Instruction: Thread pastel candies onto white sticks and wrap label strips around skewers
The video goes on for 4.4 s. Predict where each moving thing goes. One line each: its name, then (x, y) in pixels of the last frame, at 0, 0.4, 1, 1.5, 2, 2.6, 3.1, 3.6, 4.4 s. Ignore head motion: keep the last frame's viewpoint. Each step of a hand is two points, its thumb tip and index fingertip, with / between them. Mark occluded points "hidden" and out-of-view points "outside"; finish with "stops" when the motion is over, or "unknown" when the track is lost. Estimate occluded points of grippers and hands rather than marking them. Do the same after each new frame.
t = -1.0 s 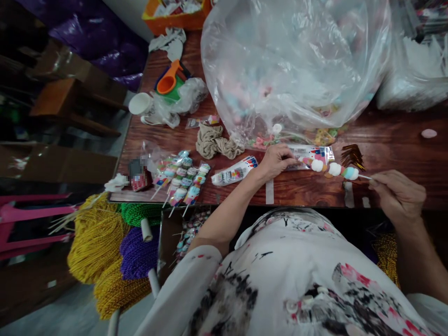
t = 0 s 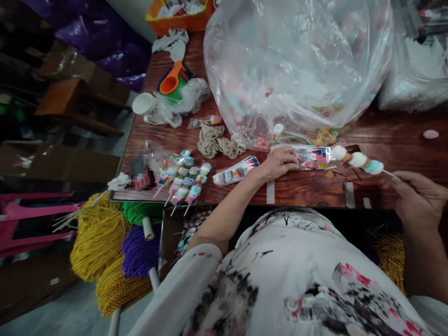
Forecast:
pastel marshmallow skewer with blue candy: (358, 161) (306, 150) (303, 137) (304, 138) (343, 145) (356, 168) (360, 167) (350, 170) (306, 141)
left hand: (299, 167)/(298, 169) (303, 165)/(299, 167) (303, 171)/(307, 166) (307, 169)/(306, 170) (304, 167)/(300, 168) (303, 166)/(303, 167) (302, 169)/(306, 169) (302, 160)/(303, 164) (302, 160)/(302, 165)
right hand: (388, 178)/(391, 174) (326, 172)/(321, 169) (317, 162)/(316, 164) (321, 162)/(318, 163) (359, 174)/(354, 173) (389, 189)/(385, 189) (383, 191)/(381, 190) (376, 193)/(373, 192) (326, 165)/(320, 163)

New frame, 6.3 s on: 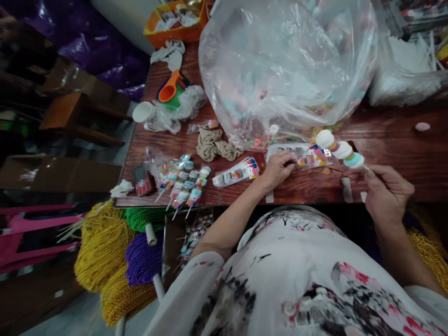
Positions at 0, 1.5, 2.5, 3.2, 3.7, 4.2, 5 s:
pastel marshmallow skewer with blue candy: (342, 150) (326, 166) (318, 165) (321, 171) (313, 179) (310, 182) (304, 185)
clear printed candy wrapper: (302, 161) (299, 164) (301, 164) (310, 169) (307, 180) (307, 183) (300, 188)
left hand: (296, 164)/(295, 167) (304, 171)/(302, 170) (306, 171)/(310, 157) (305, 176)/(312, 170) (322, 195)/(316, 183) (325, 200)/(324, 184) (318, 183)/(319, 181)
right hand: (361, 171)/(357, 167) (375, 180)/(358, 176) (364, 170)/(355, 167) (367, 172)/(361, 174) (362, 175)/(347, 179) unknown

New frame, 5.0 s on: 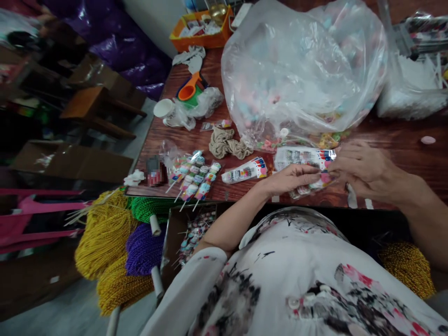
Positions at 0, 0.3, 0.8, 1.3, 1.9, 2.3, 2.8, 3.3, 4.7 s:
pastel marshmallow skewer with blue candy: (312, 185) (307, 183) (316, 177) (305, 191) (296, 202) (291, 208) (307, 193) (311, 191) (315, 191)
clear printed candy wrapper: (308, 188) (305, 185) (315, 181) (303, 196) (293, 205) (287, 210) (303, 197) (309, 194) (313, 192)
gold twist tie: hidden hidden hidden hidden hidden hidden (345, 175) (354, 176) (324, 182)
left hand: (326, 183)/(326, 183) (322, 168)/(318, 175) (318, 164)/(324, 163) (320, 176)/(312, 185) (309, 197)/(307, 201) (314, 207)/(305, 209) (319, 186)/(317, 190) (321, 186)/(321, 188) (325, 184)/(322, 193)
right hand: (334, 170)/(327, 180) (321, 165)/(309, 162) (321, 168)/(318, 166) (325, 166)/(321, 163) (317, 191)/(316, 199) (316, 201)/(309, 204) (359, 181)/(355, 180) (358, 187)/(355, 185) (327, 192)/(330, 187)

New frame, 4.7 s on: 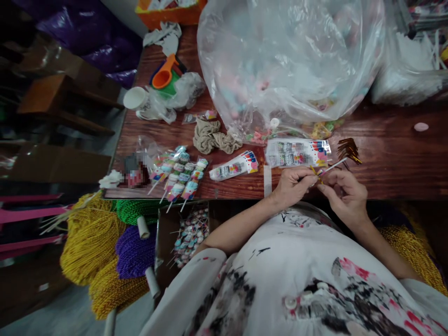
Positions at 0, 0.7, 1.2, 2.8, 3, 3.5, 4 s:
pastel marshmallow skewer with blue candy: (308, 185) (303, 202) (291, 219) hidden (298, 193) (272, 210) hidden
clear printed candy wrapper: (306, 187) (298, 205) (288, 217) hidden (299, 198) (272, 214) hidden
gold twist tie: (317, 175) (322, 191) hidden hidden (295, 167) hidden hidden
left hand: (319, 178)/(316, 186) (321, 201)/(320, 202) (308, 247)/(306, 234) (303, 176)/(305, 148) (299, 190)/(294, 148) (262, 207)/(269, 205) (216, 233)/(214, 234)
right hand: (321, 186)/(324, 180) (333, 206)/(328, 211) (334, 239)/(316, 238) unknown

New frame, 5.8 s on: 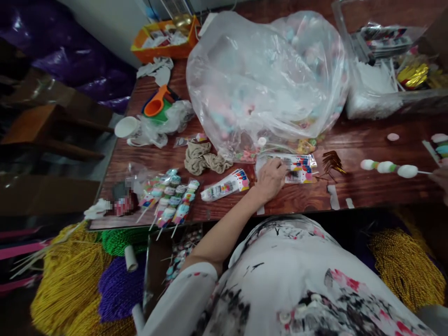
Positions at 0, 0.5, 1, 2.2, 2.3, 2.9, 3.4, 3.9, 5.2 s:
white and pink marshmallow skewer: hidden hidden (342, 162) (318, 177) (317, 177) (312, 179) (305, 182) (297, 177) (300, 182)
clear printed candy wrapper: (293, 175) (289, 175) (290, 176) (285, 176) (284, 176) (282, 178) (284, 179) (281, 174) (285, 181)
left hand: (282, 171)/(283, 172) (279, 170)/(280, 173) (280, 172)/(277, 174) (282, 174)/(276, 176) (282, 175)/(276, 176) (283, 176)/(277, 178) (284, 176)/(278, 178) (282, 177)/(285, 163) (296, 191)/(306, 173)

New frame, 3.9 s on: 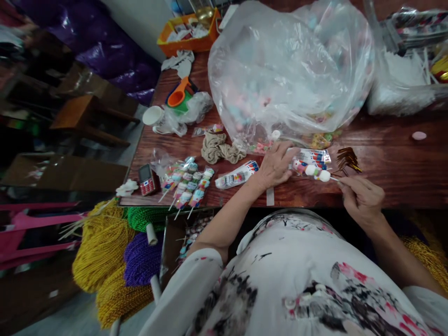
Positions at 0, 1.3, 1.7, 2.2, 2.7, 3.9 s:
white and pink marshmallow skewer: (311, 170) (313, 175) (309, 163) (290, 168) (289, 168) (285, 169)
clear printed candy wrapper: (294, 166) (298, 173) (285, 149) (268, 152) (277, 144) (269, 154)
left hand: (295, 169)/(299, 156) (309, 184)/(320, 166) (286, 157)/(291, 149) (269, 133)/(277, 157) (285, 143)/(292, 163) (264, 136)/(280, 157)
right hand: (342, 186)/(335, 182) (337, 182)/(331, 181) (333, 184)/(331, 182) (309, 188)/(309, 196) (302, 191)/(297, 190) (301, 190)/(300, 194)

